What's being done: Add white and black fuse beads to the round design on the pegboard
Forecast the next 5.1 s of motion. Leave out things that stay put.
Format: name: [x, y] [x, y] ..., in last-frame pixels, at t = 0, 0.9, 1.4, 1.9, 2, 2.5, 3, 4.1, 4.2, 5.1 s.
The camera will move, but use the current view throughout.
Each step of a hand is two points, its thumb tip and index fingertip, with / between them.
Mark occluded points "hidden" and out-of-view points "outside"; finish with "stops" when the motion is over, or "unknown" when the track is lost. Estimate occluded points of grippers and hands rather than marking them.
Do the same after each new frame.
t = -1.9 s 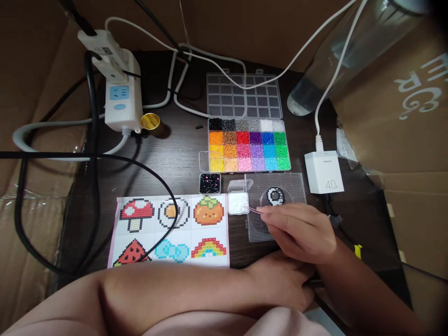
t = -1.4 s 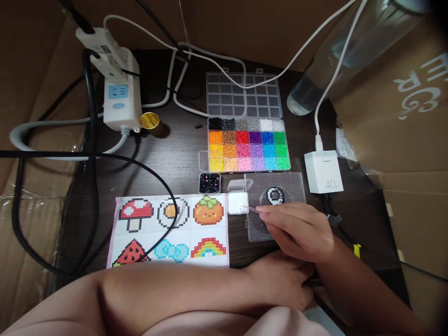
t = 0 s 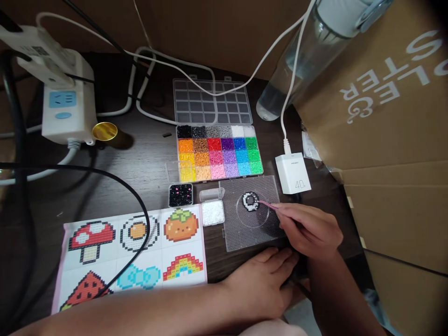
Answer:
pink tweezers: [279, 210] [281, 212] [290, 208] [314, 235] [316, 239] [310, 232] [338, 247] [308, 240] stops
left hand: [299, 300]/[293, 280] [298, 301]/[291, 283] [299, 299]/[293, 289] [282, 237]/[283, 242] [289, 242]/[286, 246] [296, 247]/[285, 257] [316, 265]/[295, 266] [277, 248]/[268, 255] [278, 248]/[268, 255] [282, 248]/[271, 260]
right hand: [281, 216]/[276, 212] [280, 216]/[275, 210] [287, 208]/[287, 204] [317, 235]/[322, 231] [315, 238]/[322, 236] [310, 238]/[309, 220] [335, 251]/[321, 248] [308, 245]/[311, 238] [307, 245]/[312, 239] [303, 243]/[303, 240]

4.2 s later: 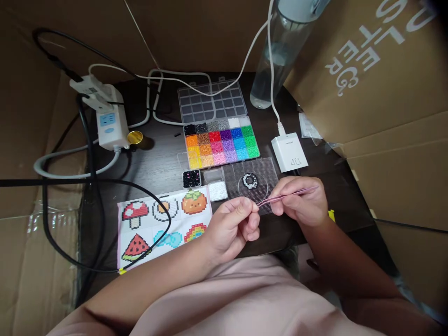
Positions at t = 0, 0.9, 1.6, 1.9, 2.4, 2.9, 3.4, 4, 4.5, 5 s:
pink tweezers: [282, 196] [284, 196] [288, 181] [282, 181] [279, 185] [278, 183] [280, 182] [277, 182] [241, 205] [240, 203]
left hand: [257, 202]/[255, 212] [262, 203]/[258, 216] [259, 199]/[260, 214] [258, 198]/[259, 213] [257, 197]/[258, 213] [258, 197]/[259, 213] [258, 197]/[259, 213] [281, 270]/[252, 260] [276, 275]/[255, 264] [284, 274]/[257, 263]
right hand: [285, 201]/[285, 195] [282, 201]/[280, 197] [278, 182]/[275, 180] [273, 183]/[267, 182] [269, 184]/[264, 184] [268, 183]/[263, 185] [271, 182]/[265, 182] [262, 186]/[258, 182] [231, 203]/[222, 203] [232, 203]/[222, 204]

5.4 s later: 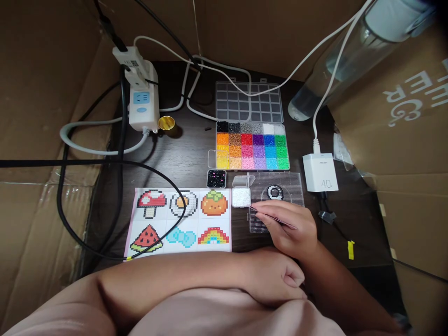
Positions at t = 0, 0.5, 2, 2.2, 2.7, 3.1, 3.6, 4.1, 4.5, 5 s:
pink tweezers: [273, 217] [273, 216] [270, 216] [270, 216] [286, 215] [328, 208] [313, 209] stops
left hand: [309, 302]/[280, 283] [311, 302]/[280, 283] [311, 305]/[280, 284] [312, 306]/[280, 283] [314, 307]/[280, 279] [317, 308]/[279, 278] stops
right hand: [261, 214]/[254, 214] [260, 214]/[255, 212] [257, 214]/[250, 212] [258, 213]/[250, 212] [276, 212]/[268, 211] [317, 203]/[313, 199] [300, 205]/[294, 200] stops

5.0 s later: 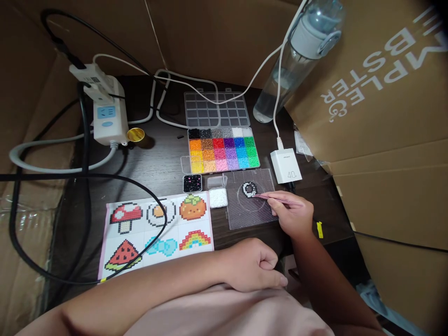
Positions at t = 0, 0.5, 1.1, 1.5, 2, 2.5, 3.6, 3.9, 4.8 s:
pink tweezers: [279, 200] [295, 195] [245, 211] [244, 210] [246, 209] [246, 208] [285, 197] [280, 201] [277, 203]
left hand: [291, 289]/[257, 270] [288, 295]/[254, 275] [298, 305]/[256, 280] [299, 305]/[255, 278] [299, 304]/[256, 278] stops
right hand: [269, 198]/[264, 195] [283, 195]/[278, 191] [236, 210]/[229, 212] [233, 209]/[227, 211] [235, 208]/[228, 209] [236, 207]/[228, 208] [275, 194]/[272, 189] [270, 199]/[267, 194] [266, 200]/[262, 197]

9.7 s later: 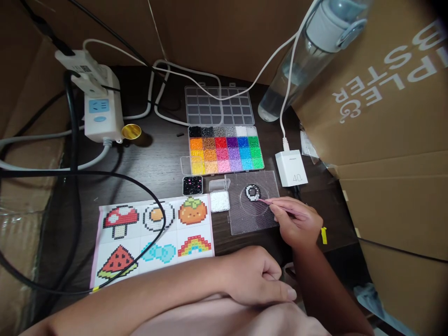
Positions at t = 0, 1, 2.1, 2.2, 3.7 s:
pink tweezers: [283, 208] [282, 207] [284, 208] [284, 208] [254, 217]
right hand: [272, 205]/[268, 203] [272, 205]/[267, 202] [274, 204]/[270, 201] [274, 203]/[269, 201] [247, 215]/[240, 214]

